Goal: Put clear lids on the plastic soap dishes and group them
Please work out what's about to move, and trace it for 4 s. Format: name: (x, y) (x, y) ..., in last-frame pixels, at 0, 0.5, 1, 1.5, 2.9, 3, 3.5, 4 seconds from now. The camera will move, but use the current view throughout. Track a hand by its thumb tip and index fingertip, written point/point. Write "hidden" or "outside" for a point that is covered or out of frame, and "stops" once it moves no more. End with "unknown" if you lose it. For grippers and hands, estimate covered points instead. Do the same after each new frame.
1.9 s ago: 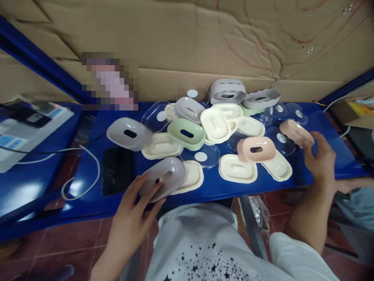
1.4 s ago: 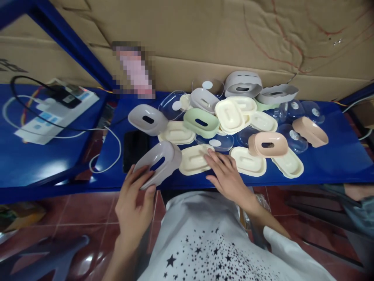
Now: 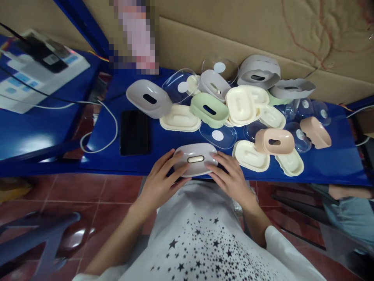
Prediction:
gray soap dish: (196, 159) (195, 164) (202, 162) (201, 161) (168, 149) stops
clear lid with sticker: (217, 135) (221, 138) (207, 159) (203, 157) (168, 145) stops
green soap dish: (209, 110) (209, 110) (209, 110) (209, 110) (224, 129) (236, 131) (241, 154) (226, 165)
cream drip tray: (251, 156) (251, 156) (251, 156) (251, 156) (251, 156) (251, 156) (226, 169) hidden
left hand: (186, 178)/(190, 166) (184, 178)/(188, 166) (190, 177)/(192, 159) (191, 178)/(192, 158) (173, 169)/(176, 160) (201, 179)/(211, 172) (207, 179)/(214, 178) (207, 177)/(214, 168)
right hand: (211, 175)/(205, 167) (231, 151)/(227, 148) (228, 152)/(222, 138) (208, 175)/(201, 156) (229, 151)/(227, 135) (243, 157)/(247, 142) (247, 175)/(244, 165) (229, 182)/(225, 176)

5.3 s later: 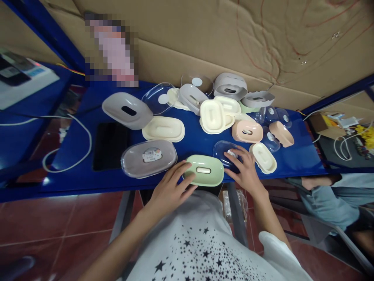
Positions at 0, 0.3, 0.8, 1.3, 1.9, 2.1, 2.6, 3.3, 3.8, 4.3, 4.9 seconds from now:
green soap dish: (203, 170) (202, 170) (197, 172) (195, 173) (235, 144) stops
clear lid with sticker: (228, 153) (225, 155) (203, 170) (202, 170) (239, 141) stops
cream drip tray: (164, 130) (164, 130) (164, 130) (164, 130) (164, 130) (163, 129) (200, 164) (200, 168) (199, 168) hidden hidden
gray soap dish: (193, 98) (193, 98) (193, 98) (193, 98) (193, 98) (193, 98) (193, 98) (193, 98) (190, 90) (198, 165) (199, 166)
left hand: (193, 183)/(196, 176) (193, 181)/(193, 174) (195, 186)/(194, 166) (195, 186)/(193, 166) (188, 181)/(193, 170) (187, 181)/(192, 171) (187, 179)/(197, 172) (189, 181)/(197, 179) (188, 181)/(194, 179) (191, 181)/(196, 174) (190, 182)/(196, 176)
right hand: (225, 167)/(225, 153) (227, 169)/(225, 154) (204, 186)/(197, 173) (203, 186)/(196, 176) (205, 149)/(195, 138) (184, 146)/(173, 137) (211, 156)/(200, 152) (207, 121)/(209, 108) (200, 103)/(201, 99) (210, 184)/(197, 177) (173, 106)/(168, 104)

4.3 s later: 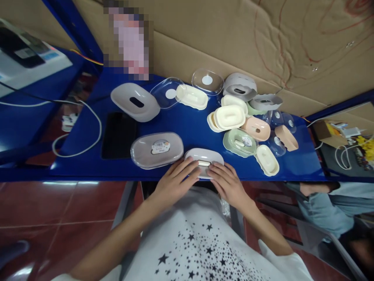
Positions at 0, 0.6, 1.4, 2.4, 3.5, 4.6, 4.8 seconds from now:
gray soap dish: (204, 162) (205, 164) (206, 163) (181, 117) (186, 117) stops
clear lid with sticker: (168, 93) (170, 94) (208, 160) (182, 112) (187, 114) stops
gray soap dish: (136, 102) (136, 102) (136, 102) (136, 102) (205, 166) (208, 162) (207, 162)
cream drip tray: (230, 117) (230, 117) (230, 117) (230, 117) (232, 118) (215, 176) hidden
left hand: (196, 177)/(202, 171) (195, 178)/(201, 172) (196, 177)/(199, 166) (192, 177)/(198, 168) (196, 182)/(205, 178) (206, 179)/(210, 172) (206, 180)/(210, 172)
right hand: (214, 182)/(203, 173) (183, 102)/(178, 100) (210, 171)/(207, 149) (170, 117)/(170, 104) (230, 141)/(226, 128) (223, 182)/(231, 165) (221, 177)/(218, 166)

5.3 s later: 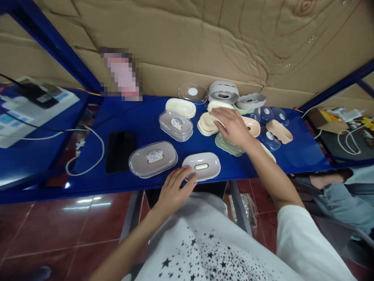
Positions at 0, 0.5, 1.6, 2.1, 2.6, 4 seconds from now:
gray soap dish: (201, 166) (198, 167) (194, 169) (193, 160) (179, 119) (179, 119)
clear lid with sticker: (193, 93) (190, 96) (198, 166) (196, 157) (179, 115) (179, 115)
cream drip tray: (181, 108) (181, 108) (181, 108) (181, 108) (181, 108) (199, 169)
right hand: (215, 122)/(207, 112) (197, 92)/(196, 93) (200, 187)/(193, 172) (207, 174)/(204, 156) (192, 118)/(187, 111) (236, 87)/(234, 86)

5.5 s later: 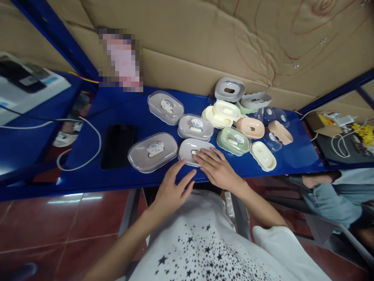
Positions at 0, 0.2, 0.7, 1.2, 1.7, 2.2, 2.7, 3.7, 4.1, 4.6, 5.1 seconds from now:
gray soap dish: (196, 151) (191, 145) (192, 116) stops
gray soap dish: (230, 90) (230, 90) (230, 90) (230, 90) (233, 92) (206, 164) (196, 163) (193, 138) stops
cream drip tray: (227, 110) (227, 110) (228, 105) (207, 173) (205, 166) (186, 166) hidden hidden hidden hidden hidden
cream drip tray: (218, 118) (218, 118) (218, 118) (218, 118) (218, 118) (218, 118) (218, 118) (227, 133) (206, 169) (199, 167) hidden
peach soap dish: (250, 127) (250, 127) (250, 127) (250, 127) (250, 127) (250, 127) (250, 127) (250, 127) (250, 127) (262, 122) (199, 164)
left hand: (189, 180)/(196, 170) (190, 180)/(196, 170) (191, 181)/(198, 170) (192, 186)/(201, 183) (191, 181)/(199, 177) (186, 180)/(186, 172) (187, 182)/(192, 169) (194, 176)/(192, 156) (191, 182)/(194, 177) (187, 179)/(189, 175) (188, 182)/(192, 168)
right hand: (202, 169)/(190, 158) (197, 161)/(185, 150) (232, 114)/(230, 113) (222, 147)/(217, 143) (236, 94)/(242, 88) (209, 177)/(207, 170) (204, 175)/(196, 170) (228, 151)/(229, 129) (227, 164)/(218, 153) (265, 134)/(263, 129) (210, 177)/(198, 174)

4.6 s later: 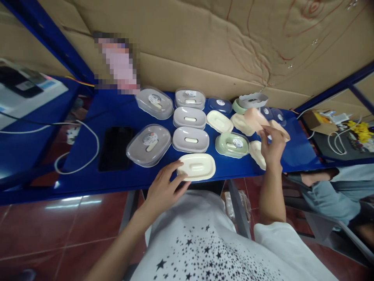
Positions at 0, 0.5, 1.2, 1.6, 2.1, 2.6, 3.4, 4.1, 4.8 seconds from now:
peach soap dish: (258, 121) (195, 164) (191, 164) (188, 165) (187, 165) (185, 162) (185, 166) (188, 166) (191, 172)
clear lid with sticker: (220, 105) (220, 105) (220, 105) (220, 105) (220, 104) (214, 115) (196, 148) (189, 161) (189, 164)
left hand: (185, 179)/(187, 175) (186, 182)/(189, 169) (182, 177)/(187, 164) (183, 176)/(183, 169) (182, 177)/(182, 170) (181, 176)/(182, 170) (186, 179)/(171, 160) (184, 179)/(183, 161) (184, 181)/(182, 166)
right hand: (261, 133)/(259, 128) (208, 177)/(195, 174) (197, 179)/(188, 174) (231, 113)/(224, 104) (221, 116)/(220, 102) unknown

